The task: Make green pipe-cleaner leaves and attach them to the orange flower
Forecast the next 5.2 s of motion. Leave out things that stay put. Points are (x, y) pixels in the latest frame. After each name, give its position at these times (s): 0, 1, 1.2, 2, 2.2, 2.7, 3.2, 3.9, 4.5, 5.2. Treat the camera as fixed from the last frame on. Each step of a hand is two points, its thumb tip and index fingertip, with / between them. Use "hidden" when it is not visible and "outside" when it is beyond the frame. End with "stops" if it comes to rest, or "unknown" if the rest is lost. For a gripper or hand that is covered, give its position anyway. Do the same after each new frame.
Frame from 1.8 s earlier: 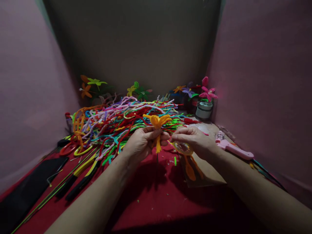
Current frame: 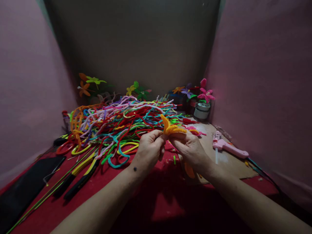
orange pipe-cleaner flower: (169, 131) (177, 136) (178, 136) (179, 136) (178, 136) (180, 136) (176, 132) (173, 129) (171, 126) (173, 128)
roll of clear yellowish tape: hidden hidden hidden (175, 152) (176, 153) (176, 152) (174, 149) (180, 141) (178, 142) (178, 145)
left hand: (170, 134)/(168, 142) (175, 140)/(173, 149) (176, 141)/(175, 151) (177, 140)/(174, 149) (177, 142)/(175, 152) (180, 140)/(175, 155) (170, 145)/(173, 143) (169, 137)/(167, 143) (170, 134)/(166, 144) (169, 135)/(164, 146)
right hand: (171, 139)/(165, 138) (175, 140)/(172, 137) (175, 139)/(173, 135) (176, 141)/(176, 147) (176, 142)/(175, 147) (176, 142)/(173, 141) (173, 139)/(172, 136) (178, 135)/(176, 138) (175, 132)/(171, 126) (175, 135)/(172, 138)

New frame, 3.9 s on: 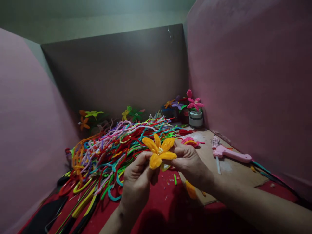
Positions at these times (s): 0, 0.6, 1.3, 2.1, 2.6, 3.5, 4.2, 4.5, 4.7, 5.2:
orange pipe-cleaner flower: (159, 152) (160, 147) (162, 149) (162, 151) (163, 151) (165, 151) stops
roll of clear yellowish tape: (166, 165) (167, 164) (169, 167) (168, 164) (174, 173) (173, 168) (176, 167) (177, 171) (177, 170) (179, 171)
left hand: (158, 161)/(158, 167) (160, 155)/(159, 166) (160, 157)/(158, 169) (158, 158)/(159, 166) (160, 157)/(159, 168) (163, 157)/(161, 166) (165, 161)/(165, 166) (164, 158)/(162, 164) (164, 159)/(163, 166) (168, 163)/(167, 167)
right hand: (163, 159)/(162, 162) (163, 154)/(159, 148) (164, 157)/(163, 159) (165, 160)/(163, 157) (168, 162)/(163, 162) (166, 158)/(164, 157) (168, 157)/(164, 154) (168, 157)/(164, 156) (167, 158)/(164, 158) (167, 158)/(163, 155)

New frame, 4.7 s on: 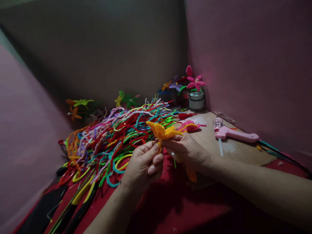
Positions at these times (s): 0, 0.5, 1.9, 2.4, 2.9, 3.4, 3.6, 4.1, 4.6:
left hand: (160, 145)/(158, 151) (164, 148)/(163, 153) (161, 146)/(161, 154) (163, 147)/(163, 151) (159, 144)/(159, 150) (165, 149)/(165, 154) (163, 147)/(162, 157) (164, 147)/(162, 156) (161, 151)/(164, 159)
right hand: (163, 143)/(160, 143) (163, 142)/(158, 140) (166, 142)/(162, 141) (163, 143)/(162, 142) (164, 140)/(163, 139) (164, 142)/(159, 141) (163, 143)/(160, 139) (163, 141)/(167, 145) (162, 146)/(164, 152)

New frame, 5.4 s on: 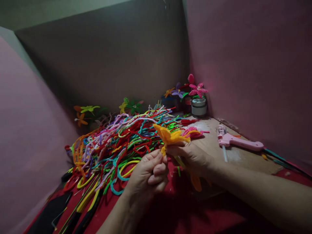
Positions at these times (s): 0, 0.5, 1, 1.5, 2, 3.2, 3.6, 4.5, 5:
orange pipe-cleaner flower: (169, 138) (169, 139) (171, 140) (170, 140) (171, 138) (177, 125) (198, 102) (202, 97) (173, 127)
roll of clear yellowish tape: (180, 162) (179, 162) (179, 163) (183, 165) hidden (181, 147) (195, 127) (198, 121) (183, 149)
loose orange pipe-cleaner petals: (196, 183) (196, 183) (196, 183) (196, 183) (196, 183) (196, 183) (196, 170) (181, 140) (174, 153)
left hand: (164, 154)/(164, 161) (167, 155)/(165, 165) (168, 157)/(166, 163) (163, 155)/(165, 164) (167, 154)/(166, 162) (154, 146)/(156, 146) (188, 165)/(194, 160) (168, 140)/(172, 136) (172, 148)/(167, 143)
right hand: (167, 150)/(166, 152) (167, 150)/(168, 152) (167, 149)/(167, 151) (168, 155)/(165, 156) (167, 150)/(162, 148) (176, 136)/(170, 135) (195, 112)/(189, 112) (196, 107)/(188, 106) (172, 138)/(167, 139)

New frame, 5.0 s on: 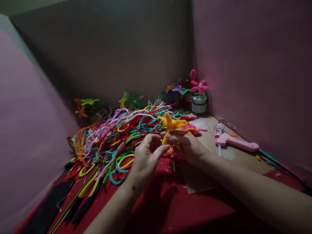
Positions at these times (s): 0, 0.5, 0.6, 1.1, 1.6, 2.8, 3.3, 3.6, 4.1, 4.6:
orange pipe-cleaner flower: (170, 125) (170, 133) (168, 133) (168, 133) (164, 133) (169, 134) (168, 134) (168, 133) (169, 134) (170, 134)
roll of clear yellowish tape: (178, 147) hidden hidden hidden hidden hidden hidden (171, 154) hidden hidden
left hand: (168, 145)/(163, 140) (161, 150)/(165, 153) (162, 148)/(164, 154) (163, 148)/(164, 155) (161, 147)/(162, 154) (160, 150)/(160, 151) (161, 151)/(160, 156) (167, 156)/(163, 151) (162, 151)/(162, 153) (162, 149)/(163, 156)
right hand: (168, 136)/(164, 136) (161, 148)/(159, 142) (161, 149)/(157, 142) (163, 145)/(161, 147) (159, 151)/(156, 146) (164, 145)/(163, 142) (165, 145)/(164, 142) (167, 144)/(168, 143) (165, 145)/(163, 143) (163, 148)/(162, 147)

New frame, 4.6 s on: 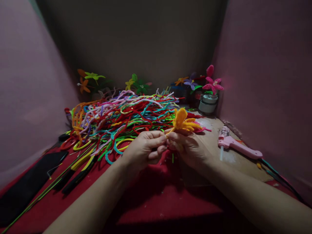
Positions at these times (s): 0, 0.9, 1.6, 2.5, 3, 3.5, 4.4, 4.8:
right hand: (170, 137)/(169, 135) (172, 135)/(168, 131) (171, 135)/(165, 130) (171, 133)/(165, 135) (172, 134)/(166, 132) (172, 132)/(165, 131) (173, 132)/(164, 130) (170, 135)/(162, 129)

